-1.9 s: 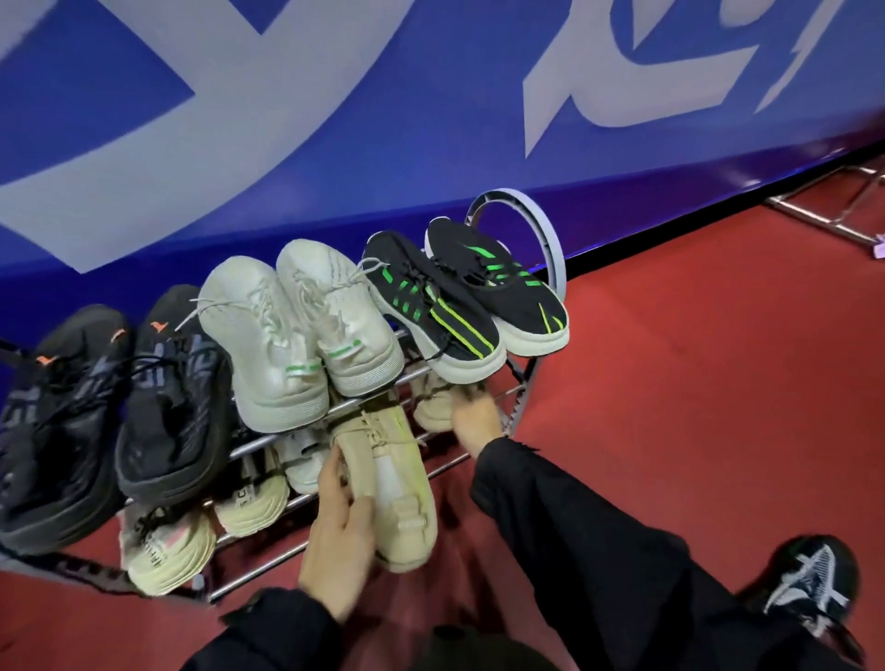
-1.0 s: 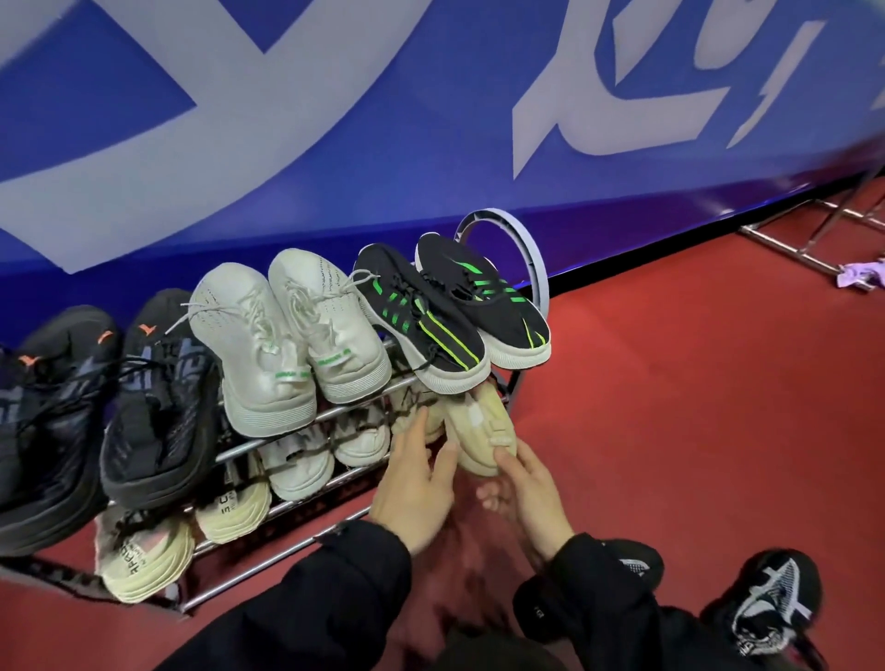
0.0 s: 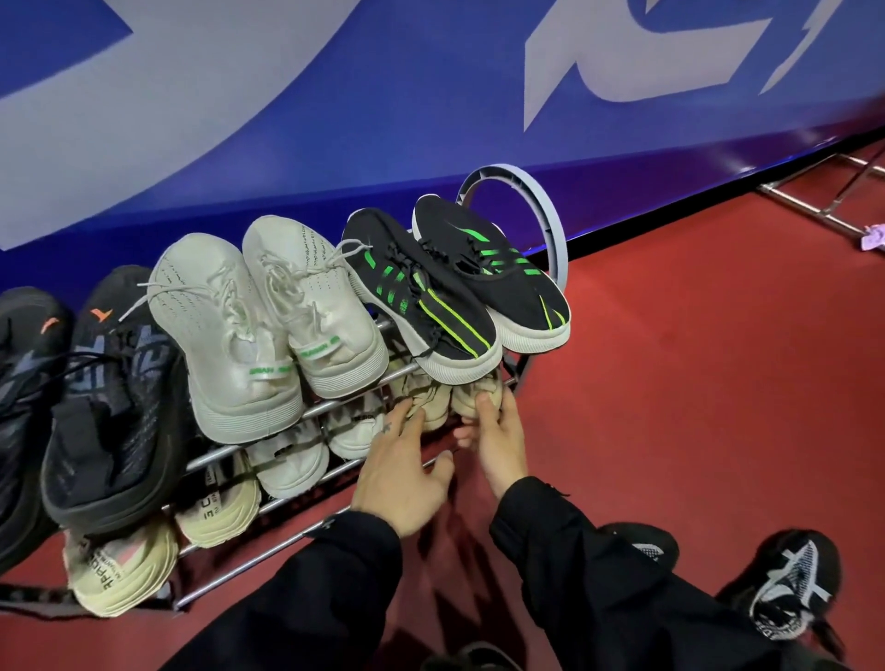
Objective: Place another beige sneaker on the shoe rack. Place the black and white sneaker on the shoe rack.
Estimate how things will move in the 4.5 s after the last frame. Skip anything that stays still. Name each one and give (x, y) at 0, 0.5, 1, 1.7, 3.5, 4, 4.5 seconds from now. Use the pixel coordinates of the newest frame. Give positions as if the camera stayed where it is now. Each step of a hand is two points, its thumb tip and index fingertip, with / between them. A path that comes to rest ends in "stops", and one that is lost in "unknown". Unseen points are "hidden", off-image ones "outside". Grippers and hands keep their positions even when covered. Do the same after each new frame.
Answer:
black and white sneaker: (635, 548) (635, 548) (635, 548) (619, 581) (548, 562) (383, 576) (206, 592)
black and white sneaker: (788, 588) (788, 588) (788, 588) (788, 588) (666, 538) (497, 557) (360, 572)
left hand: (447, 455)/(421, 409) (456, 478)/(448, 437) (552, 579)/(551, 558) (571, 615)/(580, 605) (514, 585)/(504, 572) unknown
right hand: (479, 396)/(479, 385) (495, 435)/(489, 430) (580, 630)/(574, 639) (580, 596)/(575, 616) (674, 579)/(659, 584) (535, 603)/(525, 614) (401, 592)/(406, 600)

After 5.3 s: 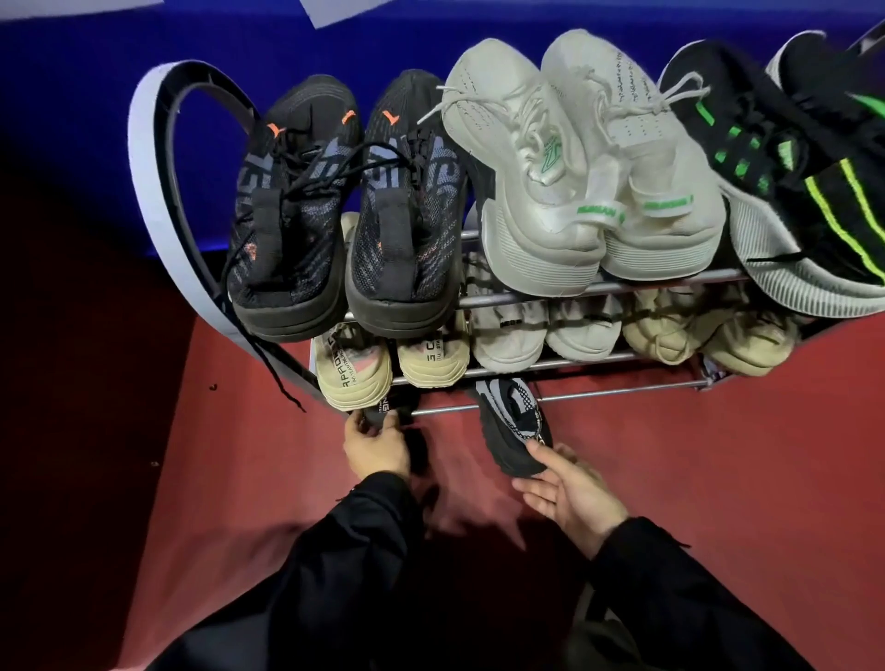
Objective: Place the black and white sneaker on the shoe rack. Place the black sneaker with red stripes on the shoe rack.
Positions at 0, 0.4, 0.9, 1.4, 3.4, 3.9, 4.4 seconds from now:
black and white sneaker: (513, 422) (460, 400) (446, 400) stops
black sneaker with red stripes: hidden hidden hidden hidden hidden outside (751, 577)
left hand: (397, 412)/(368, 411) (394, 433)/(371, 421) (419, 453)/(419, 450) (603, 488)/(622, 498) unknown
right hand: (524, 447)/(535, 450) (452, 390)/(469, 397) (451, 408)/(483, 393) (621, 482)/(606, 477) unknown

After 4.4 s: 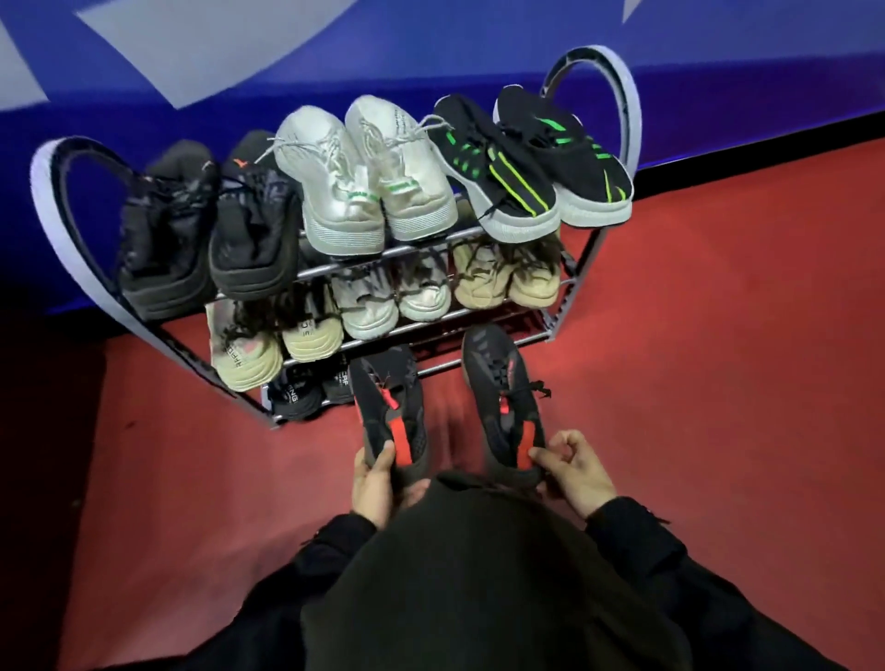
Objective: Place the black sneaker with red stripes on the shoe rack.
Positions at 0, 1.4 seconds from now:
black sneaker with red stripes: (391, 412) (387, 365)
black sneaker with red stripes: (503, 401) (455, 359)
left hand: (399, 435)/(401, 441) (387, 381)/(386, 386)
right hand: (534, 456)/(556, 451) (467, 371)/(475, 353)

